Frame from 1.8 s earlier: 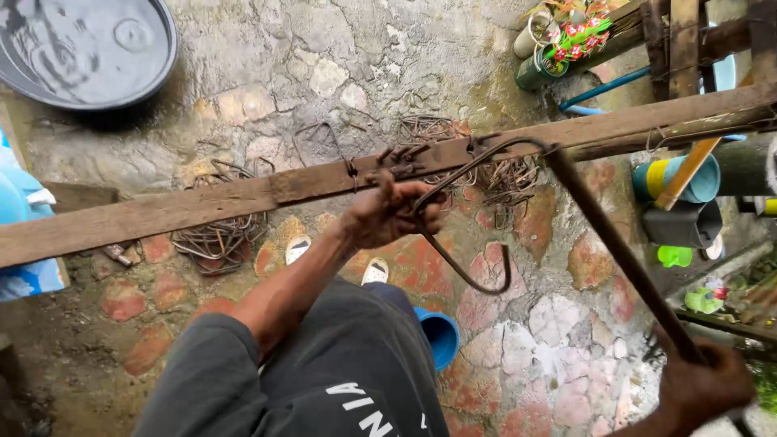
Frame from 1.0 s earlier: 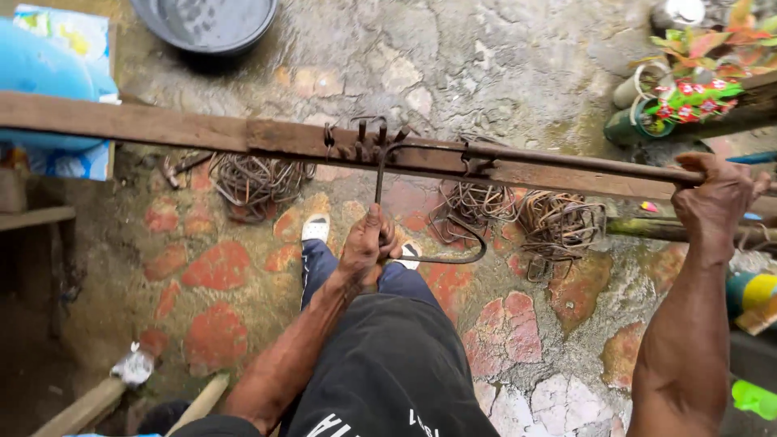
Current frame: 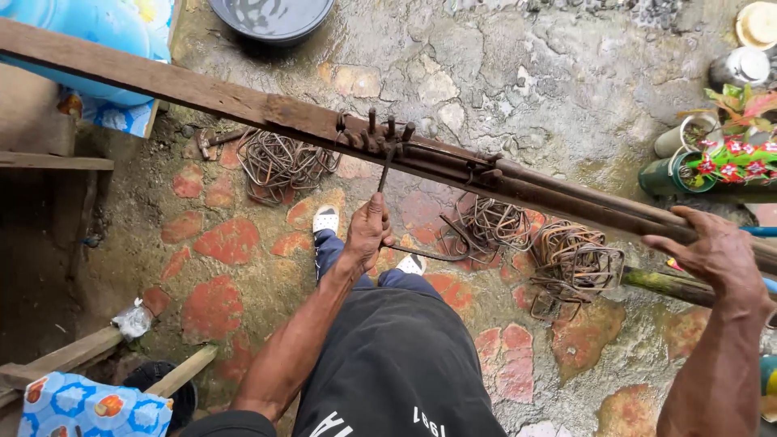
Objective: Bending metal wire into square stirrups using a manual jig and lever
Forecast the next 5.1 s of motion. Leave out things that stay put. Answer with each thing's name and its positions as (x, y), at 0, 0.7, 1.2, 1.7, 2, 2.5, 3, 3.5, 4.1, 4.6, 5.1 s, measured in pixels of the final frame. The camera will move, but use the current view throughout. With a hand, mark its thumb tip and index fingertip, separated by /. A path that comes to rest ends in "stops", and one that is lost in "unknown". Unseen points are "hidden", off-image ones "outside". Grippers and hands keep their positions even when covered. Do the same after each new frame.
bent steel rebar stirrup: (384, 177) (379, 178) (382, 188) (377, 196) (370, 199) (370, 199) (370, 199) (370, 199) (370, 199) hidden hidden
long metal pipe lever: (613, 204) (634, 228) (597, 223) (597, 223) (597, 223) (597, 223) (597, 223) (597, 223) (597, 223) hidden hidden
left hand: (379, 195)/(379, 217) (372, 188)/(376, 210) (388, 217)/(391, 217) (386, 203)/(390, 217) (337, 235)/(349, 239) (210, 175)/(228, 182) (152, 155)/(179, 158) (121, 119)/(144, 117) outside outside outside
right hand: (655, 238)/(672, 210) (705, 257)/(714, 245) unknown

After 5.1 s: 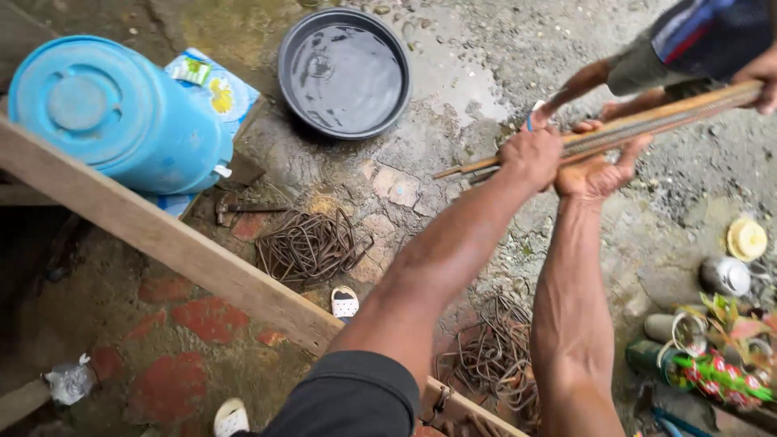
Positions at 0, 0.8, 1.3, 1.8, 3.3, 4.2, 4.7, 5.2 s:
bundle of straight steel rods: (607, 134) (330, 219) outside outside (85, 131) (94, 122) (88, 110) (88, 110)
left hand: (547, 168)/(546, 150) (113, 419)/(127, 360) unknown
right hand: (647, 138)/(613, 108) (321, 178)/(324, 225) outside outside (30, 429)/outside (73, 408)/(73, 417) (34, 422)/(37, 435) outside

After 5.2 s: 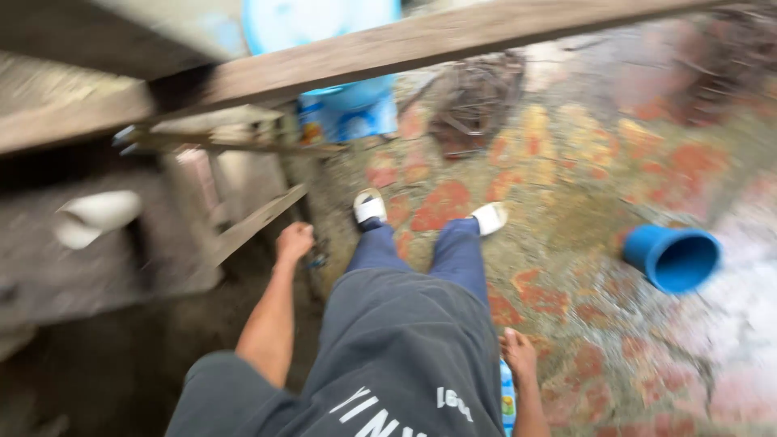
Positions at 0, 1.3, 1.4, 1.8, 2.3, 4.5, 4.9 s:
left hand: (309, 228)/(312, 230) outside outside outside outside unknown

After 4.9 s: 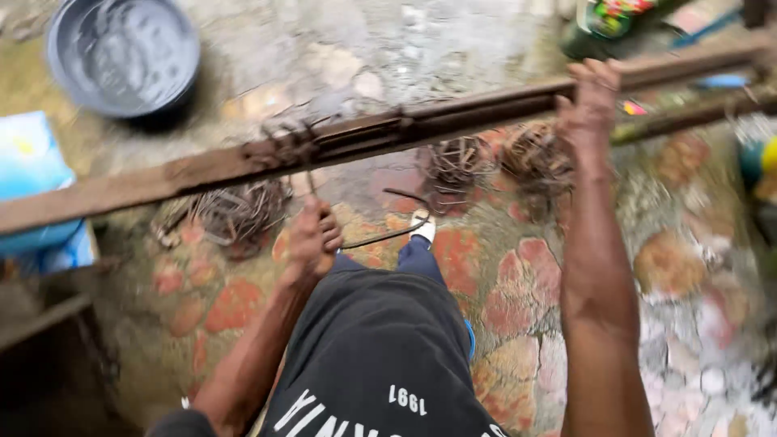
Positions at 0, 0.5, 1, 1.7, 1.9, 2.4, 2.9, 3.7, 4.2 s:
bent steel rebar stirrup: (312, 188) (308, 182) (310, 177) (308, 174) (309, 174) (309, 171) stops
long metal pipe lever: (552, 90) (547, 86) (540, 85) (570, 75) (572, 66) (575, 82) (586, 79) (578, 74) (578, 76)
left hand: (313, 200)/(318, 218) (308, 195)/(320, 215) (309, 190)/(324, 209) (309, 186)/(323, 205) (311, 183)/(324, 202) (308, 180)/(322, 200) stops
right hand: (556, 99)/(567, 67) (560, 98)/(567, 68) (558, 98)/(566, 69) (687, 60)/(712, 43) (709, 51)/(710, 60) (693, 80)/(715, 76) (693, 80)/(738, 80) (699, 69)/(707, 61) (704, 74)/(715, 76)

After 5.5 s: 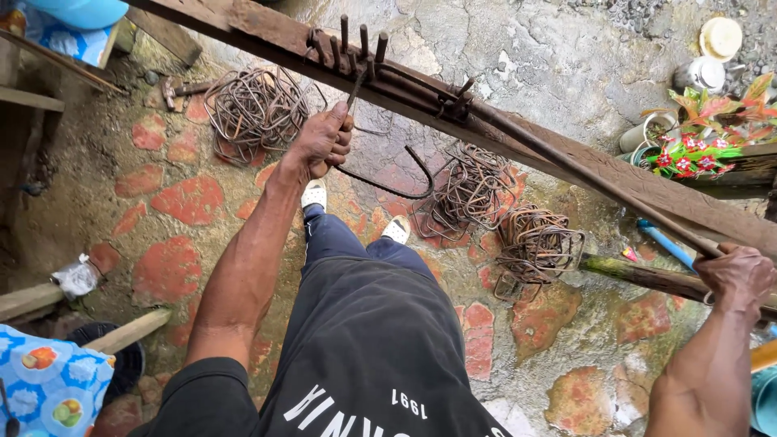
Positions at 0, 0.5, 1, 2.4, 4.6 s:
right hand: (703, 256)/(716, 254) (679, 244)/(701, 262) (697, 247)/(721, 238) (700, 249)/(718, 260) unknown

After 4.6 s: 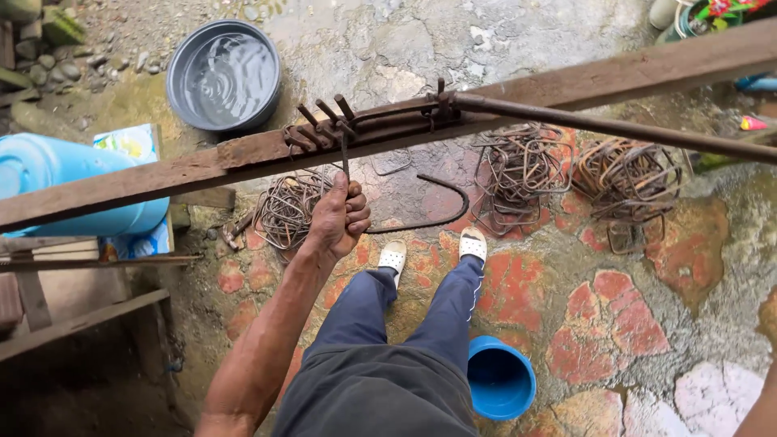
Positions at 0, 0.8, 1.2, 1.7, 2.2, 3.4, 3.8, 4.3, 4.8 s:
bent steel rebar stirrup: (345, 160) (334, 162) (351, 176) (351, 178) (350, 176) (334, 160) outside (355, 222) (344, 209)
long metal pipe lever: hidden (631, 263) (467, 326) (493, 316) (485, 272) (599, 316) (639, 331) (632, 251) (565, 258)
left hand: (337, 171)/(352, 191) (339, 167)/(347, 191) (352, 182)/(359, 206) (350, 188)/(360, 213) (347, 188)/(358, 212) (330, 171)/(330, 183) outside (418, 230)/(447, 246) (346, 228)/(365, 228)

